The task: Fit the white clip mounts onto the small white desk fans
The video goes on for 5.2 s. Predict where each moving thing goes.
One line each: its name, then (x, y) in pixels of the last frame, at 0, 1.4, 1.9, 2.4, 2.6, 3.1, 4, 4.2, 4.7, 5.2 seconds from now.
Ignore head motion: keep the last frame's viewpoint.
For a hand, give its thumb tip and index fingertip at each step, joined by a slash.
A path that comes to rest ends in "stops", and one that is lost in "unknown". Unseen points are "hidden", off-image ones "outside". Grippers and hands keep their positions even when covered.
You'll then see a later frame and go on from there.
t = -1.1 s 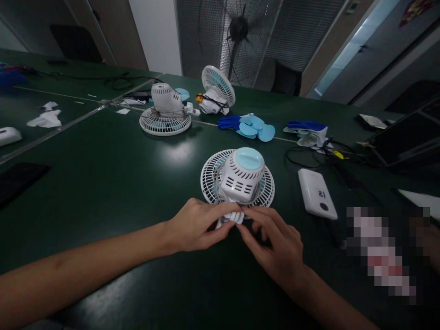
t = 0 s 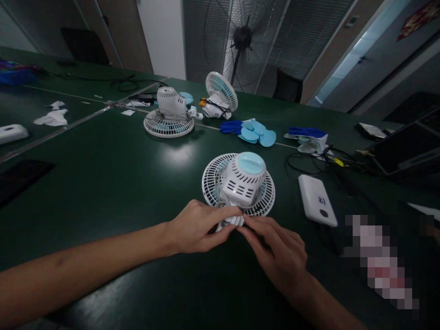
right hand: (247, 229)/(243, 221) (244, 232)/(240, 223) (241, 215)/(240, 237) (241, 225)/(241, 232) (241, 217)/(240, 235) (239, 231)/(241, 219) (242, 226)/(241, 223) (241, 215)/(242, 241) (242, 217)/(242, 237) (242, 220)/(243, 234)

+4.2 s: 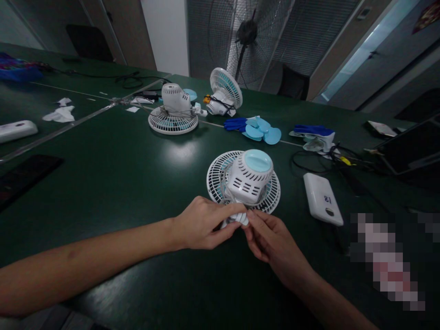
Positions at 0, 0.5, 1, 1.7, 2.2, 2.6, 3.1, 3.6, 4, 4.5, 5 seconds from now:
right hand: (246, 212)/(246, 237) (247, 214)/(247, 233) (247, 217)/(248, 230) (247, 212)/(246, 236) (246, 214)/(246, 236) (251, 231)/(244, 227) (247, 214)/(240, 230) (247, 213)/(245, 234) (246, 226)/(243, 225) (246, 225)/(243, 230) (244, 224)/(241, 231)

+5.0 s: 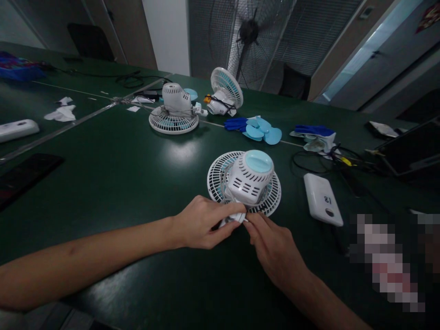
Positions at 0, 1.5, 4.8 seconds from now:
white desk fan with blue cap: (246, 182) (116, 104) (120, 107)
white desk fan without cap: (175, 111) (175, 111) (186, 128)
left hand: (236, 226)/(246, 213) (123, 123)/(107, 107) (171, 138)/(170, 142)
right hand: (244, 224)/(241, 231) (236, 247)/(229, 256) (416, 261)/(416, 260)

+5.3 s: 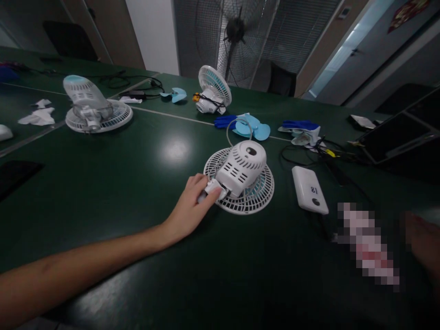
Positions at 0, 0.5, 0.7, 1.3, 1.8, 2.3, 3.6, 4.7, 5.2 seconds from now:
white desk fan without cap: (241, 175) (254, 186) stops
white clip mount: (209, 188) (211, 225) (212, 224) (211, 215) (218, 217) (219, 209) (231, 217) (232, 224) (233, 225)
light blue thumb screw: hidden (206, 250) (205, 250) (255, 245) (246, 252) (237, 259) (244, 214) (240, 215) (239, 216)
left hand: (219, 188)/(218, 194) (212, 211)/(221, 202) (208, 206)/(215, 201) (220, 223)/(212, 202) (231, 220)/(225, 207) (230, 213)/(226, 200) (232, 223)/(237, 206) (237, 228)/(244, 213) (237, 230)/(243, 216)

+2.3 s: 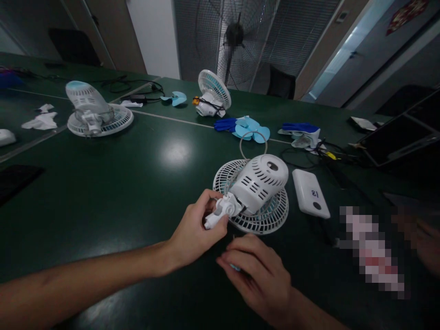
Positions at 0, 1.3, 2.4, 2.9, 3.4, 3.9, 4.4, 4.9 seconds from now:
white clip mount: (218, 214) (230, 221) (231, 229) (232, 230) stops
light blue thumb screw: (235, 266) (243, 218) (239, 220) (238, 221) (240, 221) stops
left hand: (229, 217)/(225, 204) (231, 228)/(236, 210) (236, 233)/(243, 217) stops
right hand: (226, 260)/(221, 257) (251, 227)/(250, 225) (248, 225)/(245, 219) (243, 225)/(245, 228) (249, 233)/(244, 220) (244, 223)/(249, 238) (243, 228)/(245, 226) (245, 232)/(243, 219)

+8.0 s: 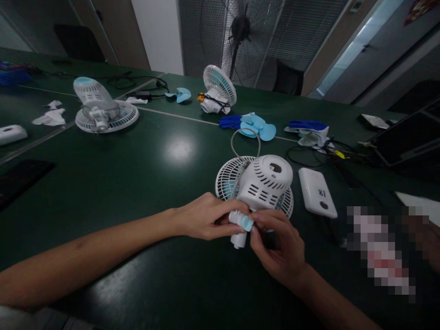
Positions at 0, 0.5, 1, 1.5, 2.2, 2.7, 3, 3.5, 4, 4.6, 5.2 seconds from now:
right hand: (254, 229)/(253, 217) (251, 227)/(251, 219) (253, 227)/(248, 222) (257, 238)/(252, 225) (253, 232)/(251, 220) (250, 229)/(248, 220) (253, 225)/(247, 218) (257, 237)/(253, 221) (254, 233)/(250, 217) (250, 229)/(251, 216) (251, 231)/(250, 215)

